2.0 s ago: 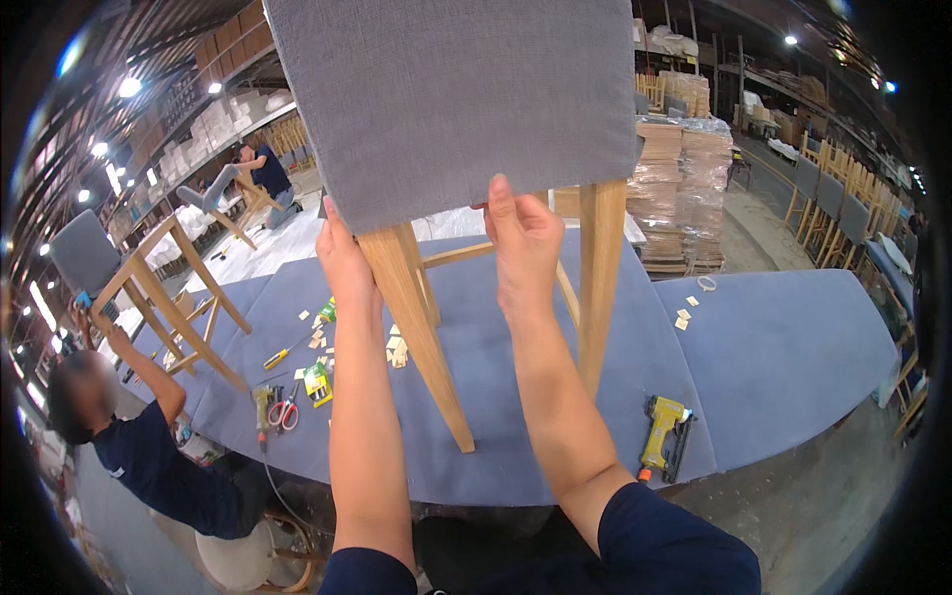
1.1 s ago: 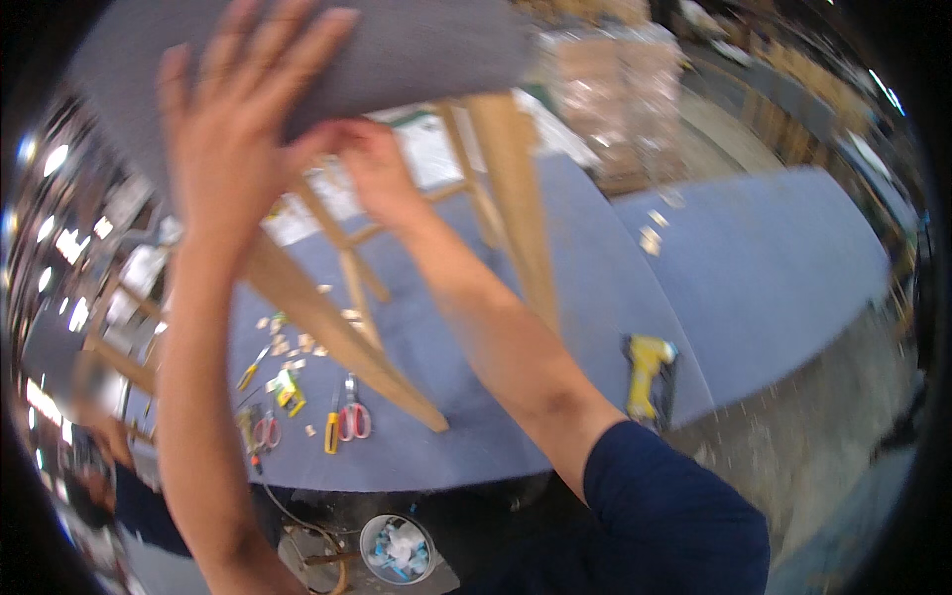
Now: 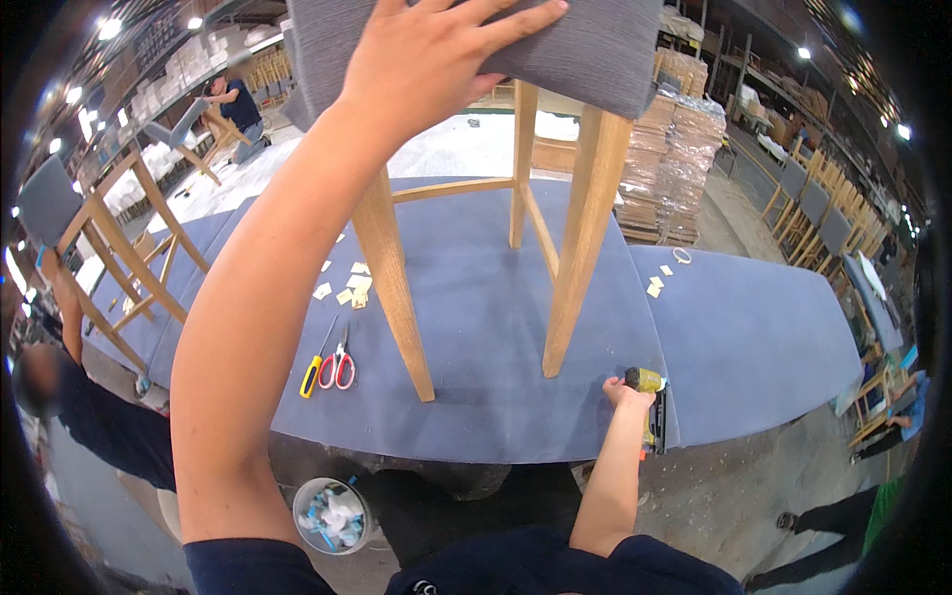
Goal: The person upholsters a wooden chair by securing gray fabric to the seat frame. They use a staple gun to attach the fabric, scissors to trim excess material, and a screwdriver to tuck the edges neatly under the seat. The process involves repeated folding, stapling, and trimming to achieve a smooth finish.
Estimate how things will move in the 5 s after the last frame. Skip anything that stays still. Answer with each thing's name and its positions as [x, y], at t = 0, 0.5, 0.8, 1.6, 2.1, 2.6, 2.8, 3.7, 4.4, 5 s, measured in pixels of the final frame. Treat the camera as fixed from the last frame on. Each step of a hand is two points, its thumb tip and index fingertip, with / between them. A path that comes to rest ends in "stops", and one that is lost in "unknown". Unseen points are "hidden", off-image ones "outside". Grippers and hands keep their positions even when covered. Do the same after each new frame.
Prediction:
wooden chair with gray fabric backrest: [498, 82] [477, 78] [489, 76] [479, 72] [488, 79] [509, 83] [518, 86] [453, 103] [419, 95] [444, 91]
yellow pneumatic staple gun: [649, 399] [646, 270] [581, 158] [564, 136] [693, 340] [663, 380] [645, 369] [639, 375] stops
right hand: [652, 384]/[641, 374] [630, 263]/[647, 235] [521, 153]/[548, 123] [508, 145]/[538, 118] [699, 325]/[697, 309] [664, 370]/[643, 375] [632, 355]/[636, 382] [452, 361]/[463, 316] [537, 117]/[523, 175] [535, 107]/[499, 154]

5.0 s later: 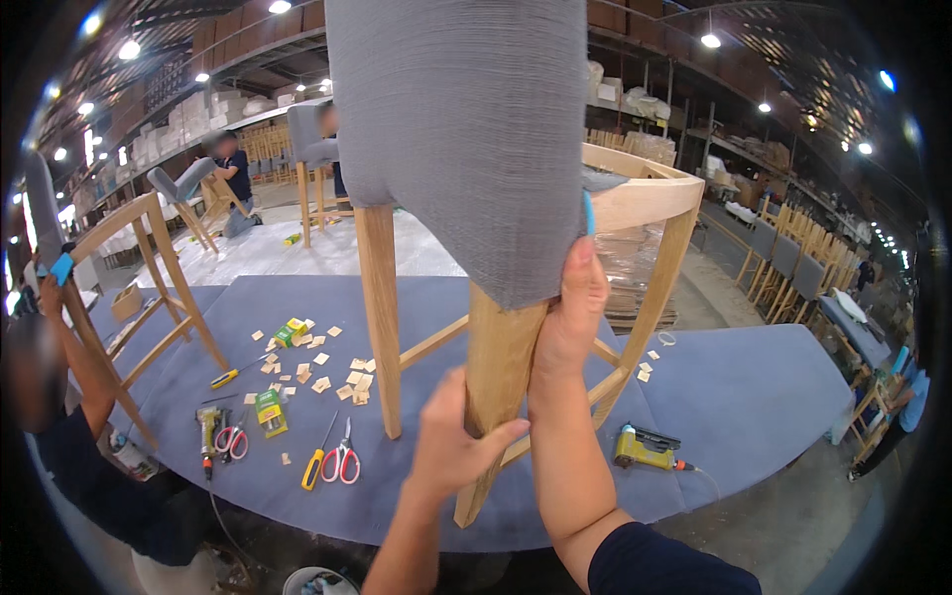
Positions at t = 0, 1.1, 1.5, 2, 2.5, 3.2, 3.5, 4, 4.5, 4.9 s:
wooden chair with gray fabric backrest: [506, 216] [436, 200] [433, 248] [447, 221] [449, 205] [443, 196] [441, 196] [436, 205] [440, 219] [442, 212]
red and white scissors: [342, 457] [342, 457] [342, 457] [318, 410] [469, 343] [453, 345] [452, 332] [523, 327] [616, 276] [600, 317]
left hand: [522, 416]/[479, 359] [397, 251]/[301, 168] [332, 424]/[330, 426] [339, 430]/[329, 435] [491, 432]/[474, 404] [482, 421]/[479, 413] [486, 409]/[482, 408] [575, 362]/[563, 363] [658, 272]/[652, 291] [633, 324]/[615, 332]
right hand: [584, 237]/[549, 275] [423, 227]/[416, 280] [465, 220]/[455, 279] [529, 198]/[550, 222] [484, 168]/[474, 157] [500, 173]/[485, 170] [505, 174]/[485, 171] [503, 168]/[488, 160] [509, 166]/[490, 159] [518, 169]/[504, 159]

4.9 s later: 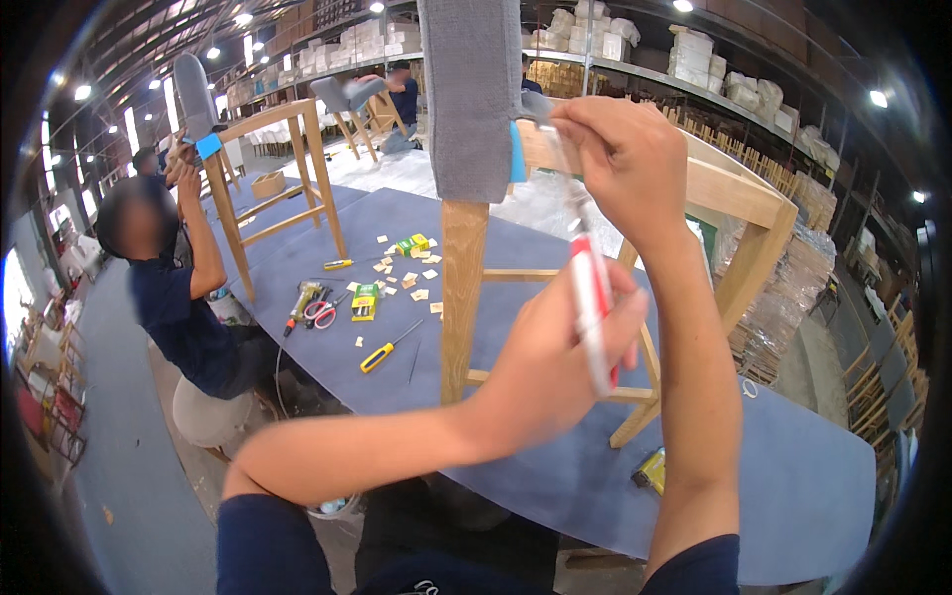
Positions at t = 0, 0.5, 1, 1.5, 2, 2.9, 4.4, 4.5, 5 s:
wooden chair with gray fabric backrest: [503, 152] [551, 174] [554, 164] [550, 168] [555, 177] [574, 167] [549, 163] [548, 157] [541, 159]
yellow pneumatic staple gun: [652, 472] [652, 472] [652, 472] [652, 472] [652, 472] [652, 472] [580, 224] [577, 210] [602, 201]
red and white scissors: [585, 260] [422, 342] [422, 362] stops
left hand: [628, 287]/[618, 294] [422, 347]/[407, 344] [452, 28]/outside [486, 45]/[435, 2] [545, 130]/[469, 104] [564, 172]/[468, 99] [586, 187]/[481, 91] stops
right hand: [575, 129]/[563, 119] [663, 210]/[663, 199] [561, 197]/[555, 251] [556, 206]/[550, 252] [569, 195]/[557, 248] [564, 248]/[554, 248] [667, 279]/[674, 208] [667, 276]/[672, 202] [685, 262]/[691, 210]

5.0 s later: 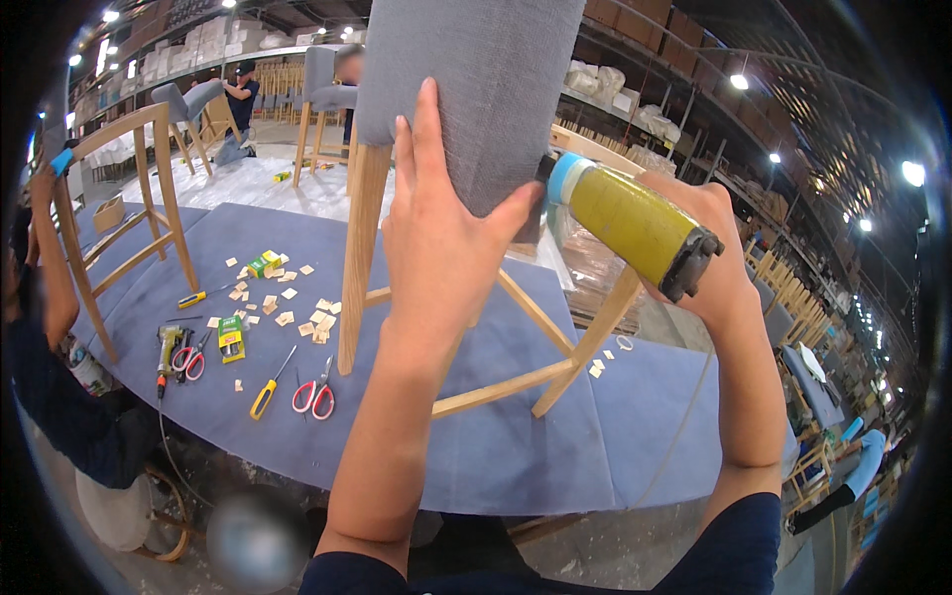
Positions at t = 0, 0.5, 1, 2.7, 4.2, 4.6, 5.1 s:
wooden chair with gray fabric backrest: [483, 164] [486, 166] [485, 167] [465, 179] [501, 170] [496, 168] [494, 167]
yellow pneumatic staple gun: [632, 223] [635, 237] [627, 235] [585, 440] [619, 436] stops
red and white scissors: [315, 394] [315, 394] [315, 394] [315, 394] [461, 387] [474, 350] [473, 325]
left hand: [527, 192]/[427, 83] [515, 192]/[425, 88] [514, 191]/[425, 86] [437, 392]/[390, 324] [474, 402]/[458, 393] [489, 384]/[469, 350] [486, 358]/[472, 330]
right hand: [628, 255]/[631, 212] [618, 269]/[627, 216] [618, 269]/[624, 213] [580, 462]/[586, 441] [501, 201]/[486, 196] [500, 209]/[488, 209] [501, 212]/[490, 228]

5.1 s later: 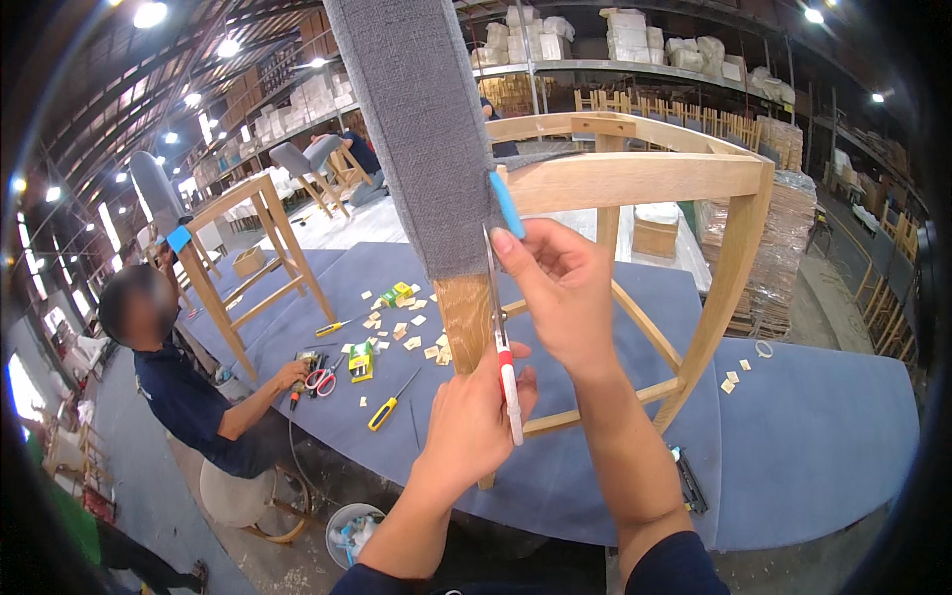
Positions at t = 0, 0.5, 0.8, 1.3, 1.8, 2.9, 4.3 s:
wooden chair with gray fabric backrest: [483, 193] [485, 194] [495, 189] [496, 202] [561, 178] [586, 174] [597, 188]
red and white scissors: [504, 354] [509, 377] [487, 470] [399, 493] [427, 497] [461, 524] [632, 325]
left hand: [528, 387]/[519, 358] [529, 397]/[524, 391] [503, 485]/[503, 478] [426, 510]/[425, 507] [448, 515]/[446, 509] [475, 538]/[475, 532] [626, 367]/[634, 326]
right hand: [496, 239]/[501, 255] [497, 237]/[505, 256] [492, 226]/[493, 229] [432, 338]/[489, 278] [612, 372]/[632, 292] [647, 356]/[715, 297] [691, 232]/[723, 188]

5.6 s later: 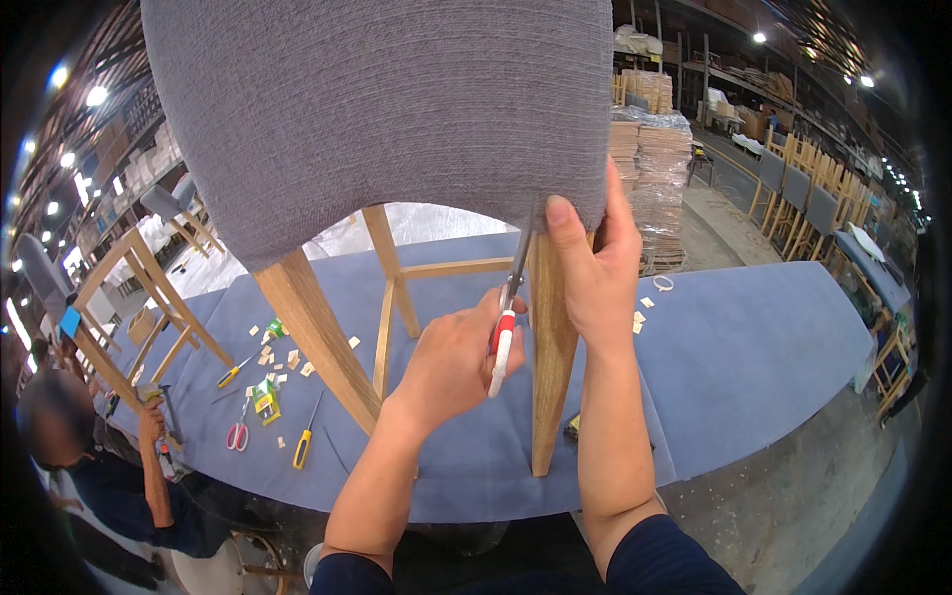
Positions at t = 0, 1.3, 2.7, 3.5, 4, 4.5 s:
wooden chair with gray fabric backrest: [416, 178] [420, 160] [404, 172] [410, 170] [402, 163] [413, 175]
red and white scissors: [509, 309] [374, 534] [507, 335] [321, 437] [371, 455] [371, 455]
left hand: [518, 338]/[516, 311] [403, 535]/[400, 532] [522, 382]/[510, 377] [330, 431]/[332, 436] [291, 348]/[286, 343] [452, 203]/[479, 139]
right hand: [546, 199]/[588, 142] [518, 175]/[514, 162] [487, 224]/[509, 220] [514, 181]/[514, 165] [521, 181]/[513, 165] [524, 208]/[496, 178]

